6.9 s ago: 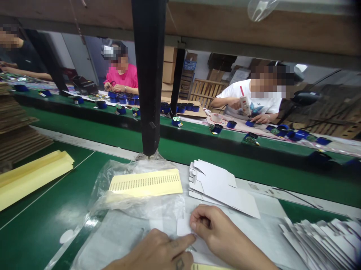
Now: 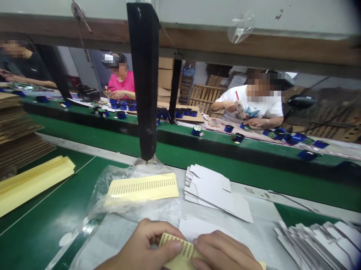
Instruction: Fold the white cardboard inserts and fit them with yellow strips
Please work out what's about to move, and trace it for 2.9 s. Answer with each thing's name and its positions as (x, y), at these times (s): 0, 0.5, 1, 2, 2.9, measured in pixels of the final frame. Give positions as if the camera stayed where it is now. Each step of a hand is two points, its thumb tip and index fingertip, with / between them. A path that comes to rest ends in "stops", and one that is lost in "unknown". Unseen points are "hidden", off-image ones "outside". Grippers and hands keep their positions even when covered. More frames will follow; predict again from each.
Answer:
yellow sticker backing sheet: (189, 255) (189, 259) (189, 264) outside outside

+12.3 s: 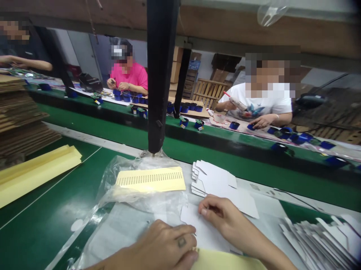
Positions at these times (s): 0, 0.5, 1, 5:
yellow sticker backing sheet: (223, 262) (220, 259) (221, 260) (213, 227)
left hand: (190, 248)/(191, 253) (194, 250)/(192, 248) (195, 243)/(192, 245) (186, 217)/(186, 230)
right hand: (200, 206)/(201, 218) (194, 209)/(194, 220) (196, 212)/(194, 220) unknown

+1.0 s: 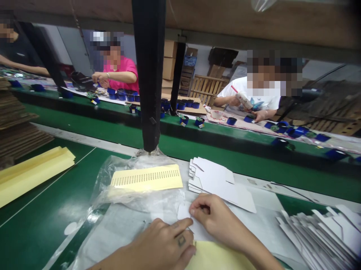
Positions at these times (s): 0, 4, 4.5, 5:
yellow sticker backing sheet: (217, 257) (209, 224) (217, 229) (219, 232)
left hand: (192, 241)/(189, 243) (182, 215)/(182, 229) (202, 212)/(200, 231) (204, 234)/(195, 241)

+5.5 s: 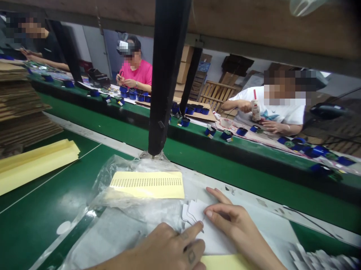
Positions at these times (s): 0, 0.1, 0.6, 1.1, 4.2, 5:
yellow sticker backing sheet: (223, 263) (225, 265) (229, 267) (228, 265) (229, 264) (232, 268)
left hand: (201, 265)/(197, 247) (202, 262)/(198, 248) (202, 258)/(198, 247) (191, 254)/(191, 248) (199, 251)/(202, 260) (200, 250)/(190, 251)
right hand: (205, 208)/(202, 217) (204, 208)/(201, 214) (204, 208)/(201, 215) (208, 205)/(203, 194) unknown

